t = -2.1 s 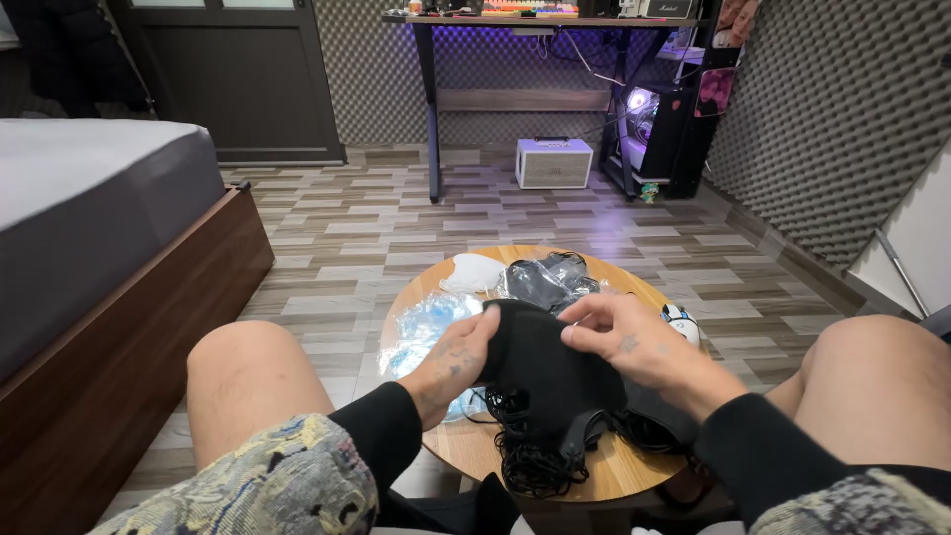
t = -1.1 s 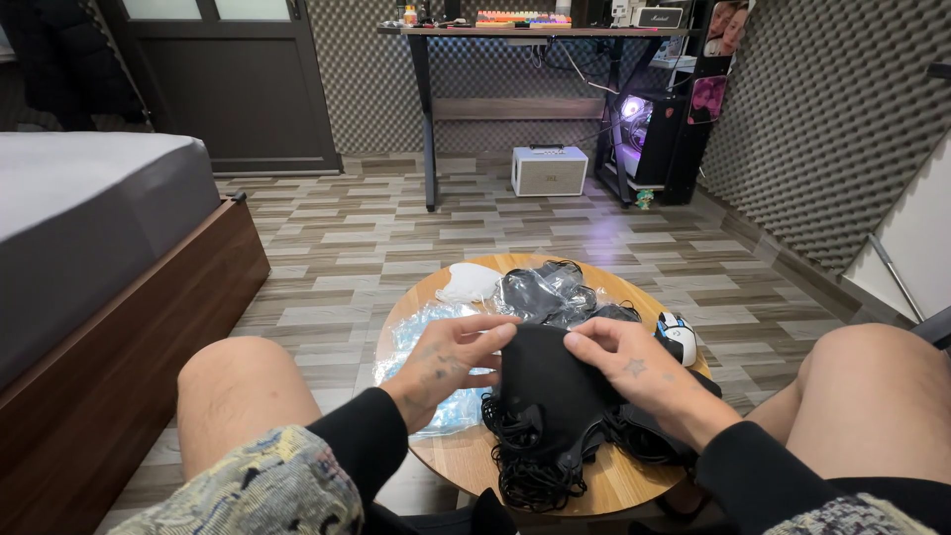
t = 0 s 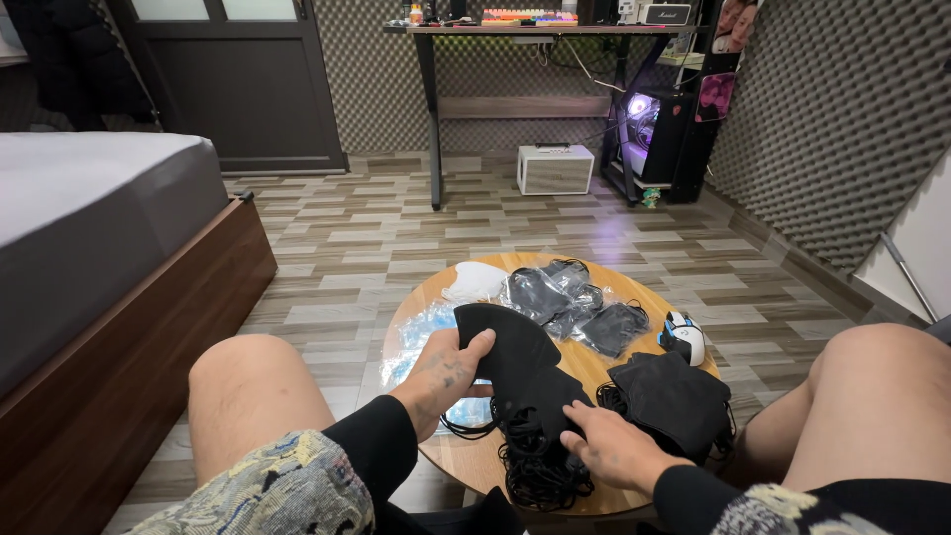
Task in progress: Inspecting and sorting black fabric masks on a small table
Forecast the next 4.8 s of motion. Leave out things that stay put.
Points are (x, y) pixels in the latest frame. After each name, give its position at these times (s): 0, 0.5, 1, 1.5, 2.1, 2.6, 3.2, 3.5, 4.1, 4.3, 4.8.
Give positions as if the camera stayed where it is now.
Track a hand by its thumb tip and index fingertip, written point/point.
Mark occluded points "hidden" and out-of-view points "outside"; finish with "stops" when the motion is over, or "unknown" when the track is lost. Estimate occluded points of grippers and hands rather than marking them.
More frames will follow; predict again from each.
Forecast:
stack of black fabric masks: (513, 345) (514, 348) (507, 348) (500, 338) (515, 348) (542, 354) (571, 361) (567, 362) (509, 322) stops
black fabric mask: (553, 406) (553, 405) (563, 407) (595, 372) (540, 350) (544, 355) hidden hidden hidden hidden hidden
left hand: (490, 330)/(508, 350) (493, 333)/(511, 347) (492, 334)/(493, 349) (485, 323)/(483, 336) (517, 319)/(528, 357) (532, 309)/(548, 358) (514, 292)/(534, 296) (511, 283)/(541, 297) (489, 309)/(504, 318) (493, 310)/(509, 321) (493, 314)/(512, 324)
right hand: (564, 435)/(566, 407) (564, 411)/(576, 405) (582, 396)/(586, 391) (627, 355)/(621, 348) (571, 333)/(571, 313) (574, 322)/(576, 324) (592, 320)/(570, 343) (589, 318)/(572, 343) (553, 385)/(550, 390) (539, 416)/(546, 384) (545, 441)/(551, 422)

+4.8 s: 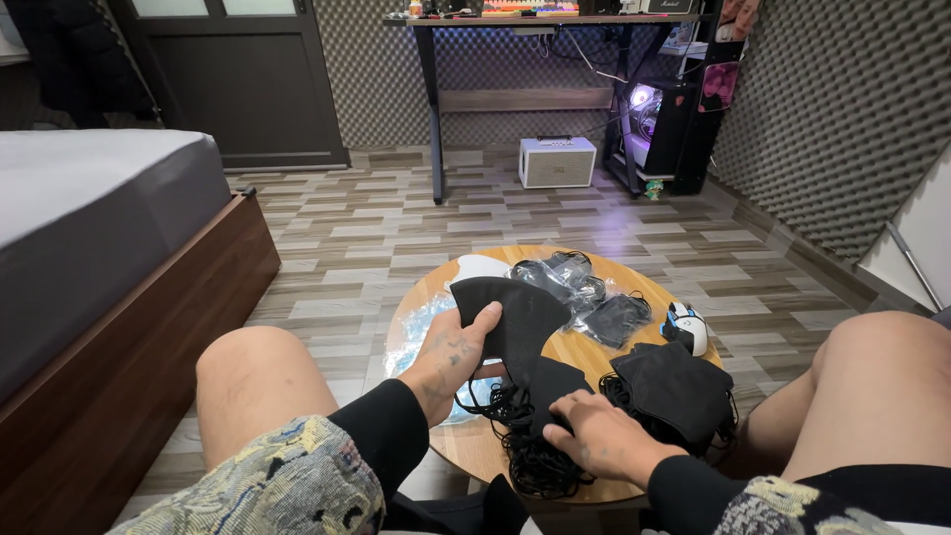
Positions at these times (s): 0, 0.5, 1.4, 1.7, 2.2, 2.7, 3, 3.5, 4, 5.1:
stack of black fabric masks: (516, 315) (522, 319) (510, 320) (504, 314) (526, 328) (545, 338) (549, 337) (545, 337) (525, 323) (521, 318)
black fabric mask: (559, 389) (554, 393) (599, 346) (584, 367) (547, 340) (548, 340) hidden hidden hidden hidden
left hand: (494, 303)/(514, 312) (499, 305)/(516, 318) (498, 301)/(497, 320) (493, 297)/(494, 321) (549, 295)/(555, 340) (532, 289)/(549, 333) (506, 267)/(506, 270) (499, 265)/(520, 277) (521, 295)/(516, 311) (501, 300)/(511, 312)
right hand: (547, 429)/(553, 411) (565, 418)/(567, 392) (614, 334)/(616, 326) (601, 330)/(596, 338) (559, 319)/(574, 310) (563, 296)/(566, 287) (581, 299)/(573, 297) (573, 303)/(558, 309) (581, 315)/(571, 338) (556, 414)/(567, 415)

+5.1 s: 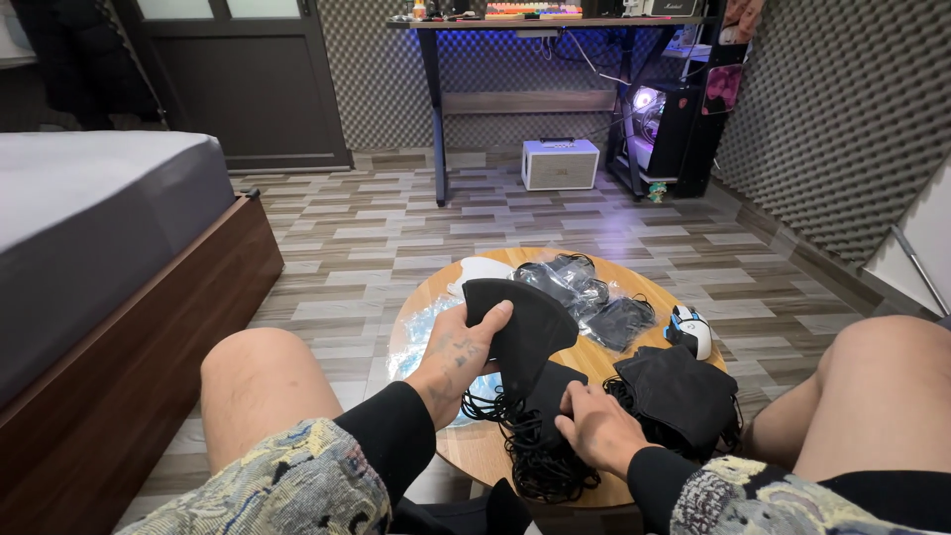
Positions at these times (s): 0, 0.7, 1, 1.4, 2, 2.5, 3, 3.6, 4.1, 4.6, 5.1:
stack of black fabric masks: (526, 321) (523, 319) (522, 317) (516, 320) (527, 333) (543, 343) (551, 347) (551, 356) (527, 330) stops
black fabric mask: (554, 392) (560, 400) (586, 382) (602, 402) (547, 343) (546, 347) hidden hidden hidden hidden hidden
left hand: (506, 303)/(515, 315) (502, 303)/(513, 309) (510, 293)/(506, 307) (507, 295)/(505, 310) (546, 309)/(542, 337) (526, 293)/(540, 324) (511, 278)/(520, 283) (557, 325)/(555, 340) (505, 309)/(515, 324) stops
right hand: (560, 417)/(571, 418) (586, 397)/(590, 400) (593, 353)/(590, 354) (608, 367)/(601, 377) (564, 324)/(574, 319) (562, 307)/(567, 298) (583, 313)/(562, 319) (565, 306)/(554, 326) (547, 375)/(574, 389) (552, 415)/(569, 430) (564, 417)/(580, 388)

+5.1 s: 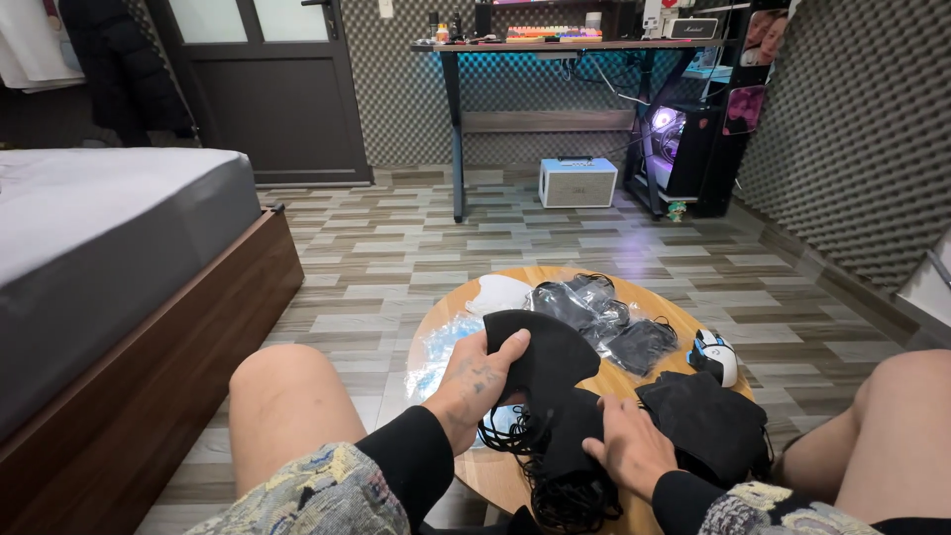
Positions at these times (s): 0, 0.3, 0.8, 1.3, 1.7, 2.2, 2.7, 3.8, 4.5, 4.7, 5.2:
stack of black fabric masks: (545, 351) (543, 352) (533, 346) (534, 333) (554, 356) (572, 370) (585, 369) (565, 354) (546, 342) stops
black fabric mask: (575, 427) (583, 425) (617, 393) (577, 393) (572, 365) (574, 372) hidden hidden hidden hidden hidden
left hand: (524, 331)/(536, 347) (522, 331)/(534, 341) (522, 324)/(523, 339) (535, 321)/(536, 336) (564, 318)/(572, 340) (572, 320)/(578, 338) (543, 299)/(560, 304) (549, 334)/(556, 350) (526, 327)/(538, 337) stops
right hand: (585, 442)/(601, 412) (601, 412)/(605, 413) (638, 373)/(636, 371) (598, 351)/(582, 360) (593, 340)/(608, 333) (600, 325)/(597, 331) (615, 328)/(596, 352) (635, 313)/(600, 337) (571, 459)/(576, 440) (570, 437)/(581, 443) (584, 443)/(601, 412)

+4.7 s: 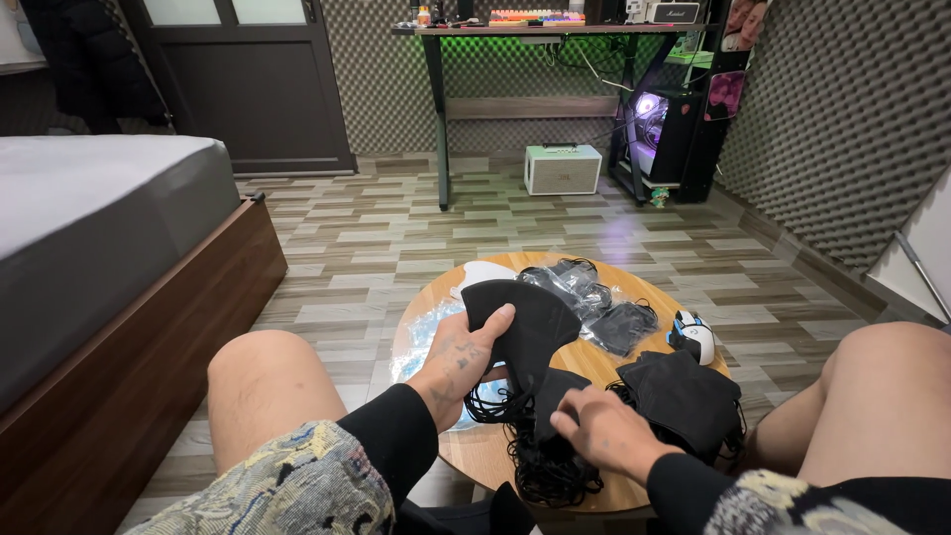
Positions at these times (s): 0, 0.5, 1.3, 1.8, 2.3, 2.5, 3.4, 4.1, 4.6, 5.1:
stack of black fabric masks: (528, 322) (526, 324) (502, 314) (498, 299) (534, 324) (547, 332) (555, 340) (531, 323) stops
black fabric mask: (557, 395) (556, 410) (602, 357) (557, 333) (547, 325) (548, 333) hidden hidden hidden hidden
left hand: (508, 305)/(518, 316) (506, 309)/(518, 319) (495, 286)/(488, 303) (520, 288)/(526, 311) (513, 260)/(548, 316) (538, 287)/(544, 311) (503, 257)/(528, 272) (521, 305)/(518, 318) (508, 311)/(514, 313) (508, 312)/(512, 316)
right hand: (553, 415)/(563, 421) (567, 421)/(583, 391) (624, 329)/(623, 326) (578, 304)/(566, 296) (572, 295)/(580, 300) (570, 288)/(582, 286) (579, 300)/(564, 318) (563, 386)/(563, 372) (556, 444)/(556, 416) (567, 412)/(577, 385)

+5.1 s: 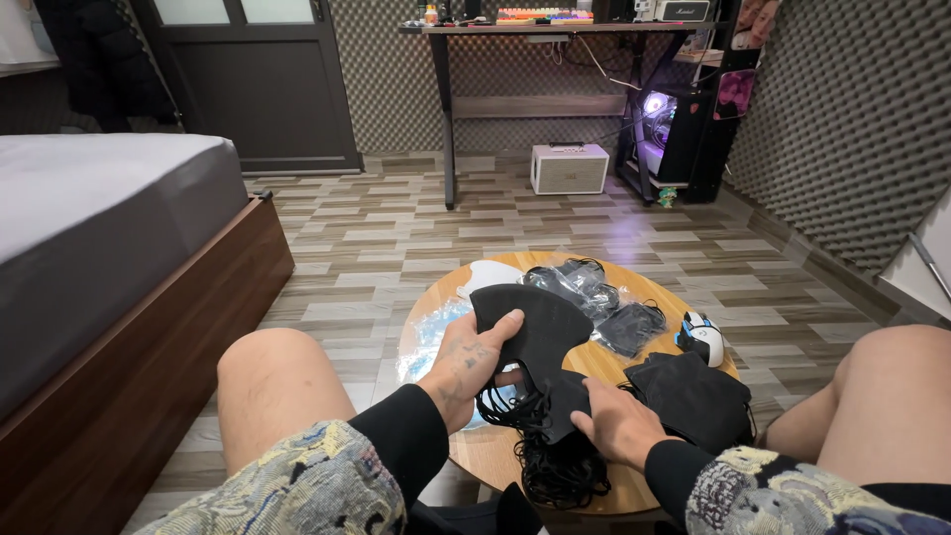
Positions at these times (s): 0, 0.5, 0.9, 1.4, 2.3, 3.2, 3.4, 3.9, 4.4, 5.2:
stack of black fabric masks: (538, 325) (530, 326) (527, 323) (523, 322) (553, 346) (556, 340) (554, 338) (534, 315) stops
black fabric mask: (566, 401) (571, 411) (602, 368) (591, 386) (562, 346) hidden hidden hidden hidden hidden
left hand: (518, 312)/(522, 316) (511, 312)/(519, 314) (516, 306)/(512, 317) (519, 308)/(515, 319) (538, 267)/(552, 316) (512, 278)/(528, 280) (500, 271)/(519, 276) (522, 304)/(519, 321) (515, 308)/(521, 323) (513, 309)/(522, 322)
right hand: (575, 412)/(585, 386) (591, 397)/(595, 399) (626, 353)/(624, 346) (590, 336)/(576, 351) (586, 315)/(596, 322) (581, 308)/(560, 322) (579, 303)/(563, 311) (609, 311)/(579, 340) (565, 437)/(572, 408) (573, 421)/(598, 403)

